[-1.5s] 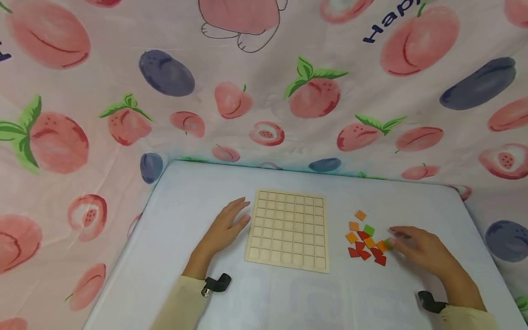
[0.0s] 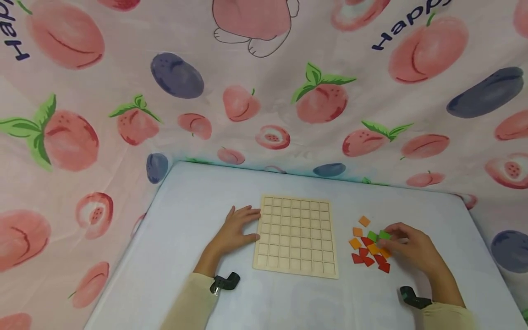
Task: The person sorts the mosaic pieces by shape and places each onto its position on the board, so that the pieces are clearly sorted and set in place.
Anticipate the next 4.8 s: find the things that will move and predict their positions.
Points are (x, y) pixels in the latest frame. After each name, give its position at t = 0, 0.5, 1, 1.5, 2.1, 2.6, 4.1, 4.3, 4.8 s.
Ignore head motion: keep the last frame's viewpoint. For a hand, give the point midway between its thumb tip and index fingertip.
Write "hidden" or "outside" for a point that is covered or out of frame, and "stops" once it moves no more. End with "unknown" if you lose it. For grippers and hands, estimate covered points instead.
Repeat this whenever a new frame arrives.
green square tile: (384, 237) (344, 224) (311, 217) (282, 213) (268, 217) stops
right hand: (380, 236) (342, 226) (309, 219) (281, 215) (267, 219) (268, 218) (303, 216) (326, 217) (360, 224)

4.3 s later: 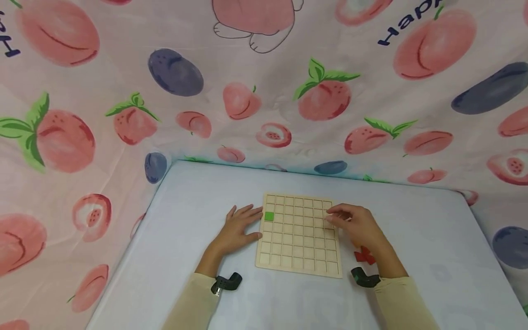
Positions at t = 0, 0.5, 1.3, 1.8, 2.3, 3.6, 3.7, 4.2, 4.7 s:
light orange square tile: (360, 230) (360, 230) (360, 230) (360, 230) (354, 227) (304, 217) (300, 217) (282, 215) (279, 216)
right hand: (328, 215) (362, 223) (361, 228) (362, 229) (357, 226) (307, 215) (303, 214) (285, 212) (281, 213)

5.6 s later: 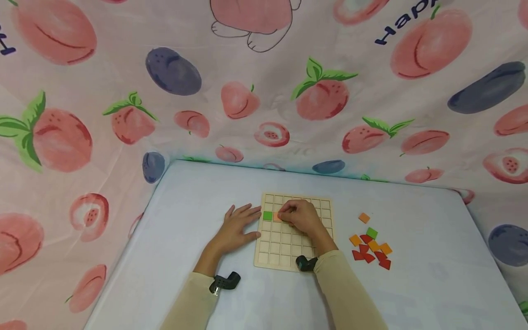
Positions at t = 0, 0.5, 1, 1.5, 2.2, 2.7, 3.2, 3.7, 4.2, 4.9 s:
light orange square tile: (364, 218) (364, 218) (364, 218) (364, 218) hidden hidden (364, 217) (360, 218) (349, 214) (322, 214)
right hand: (279, 214) (280, 213) (280, 215) (284, 213) (343, 210) (362, 215) (364, 219) (360, 219) (350, 215) (324, 212)

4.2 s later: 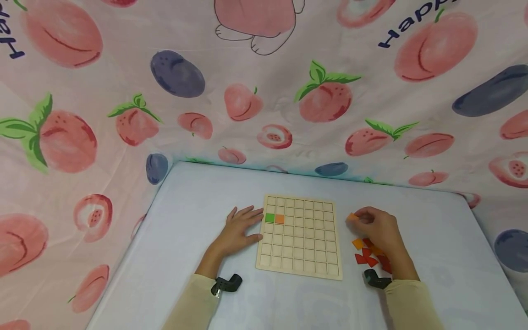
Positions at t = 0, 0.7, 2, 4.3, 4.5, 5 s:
light orange square tile: (352, 217) (324, 217) (291, 218) stops
right hand: (353, 218) (326, 215) (294, 215) (349, 215) (362, 219) (380, 231)

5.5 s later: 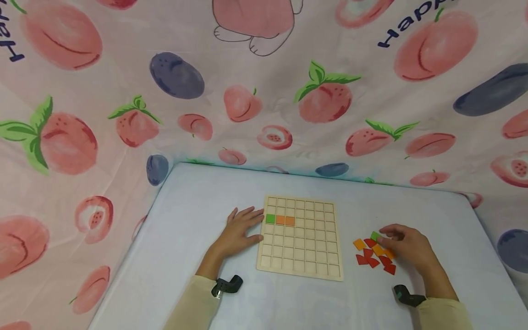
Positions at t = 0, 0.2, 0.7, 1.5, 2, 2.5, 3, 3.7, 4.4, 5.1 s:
green square tile: (376, 237) (376, 236) (377, 236) (359, 229) (342, 226) (328, 222) (316, 221) (302, 219) stops
right hand: (379, 235) (380, 236) (381, 236) (362, 225) (346, 222) (332, 220) (320, 218) (305, 216) stops

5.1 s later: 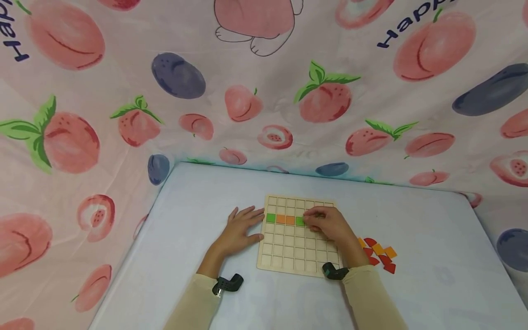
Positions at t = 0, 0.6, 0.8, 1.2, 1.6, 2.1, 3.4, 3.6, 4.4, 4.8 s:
yellow-orange square tile: (361, 241) (361, 241) (361, 241) (359, 243) (361, 238) (362, 234) (350, 229) (345, 227) (318, 221) (312, 221)
right hand: (306, 217) (354, 226) (360, 236) (359, 241) (361, 238) (364, 232) (352, 226) (347, 225) (322, 218) (316, 217)

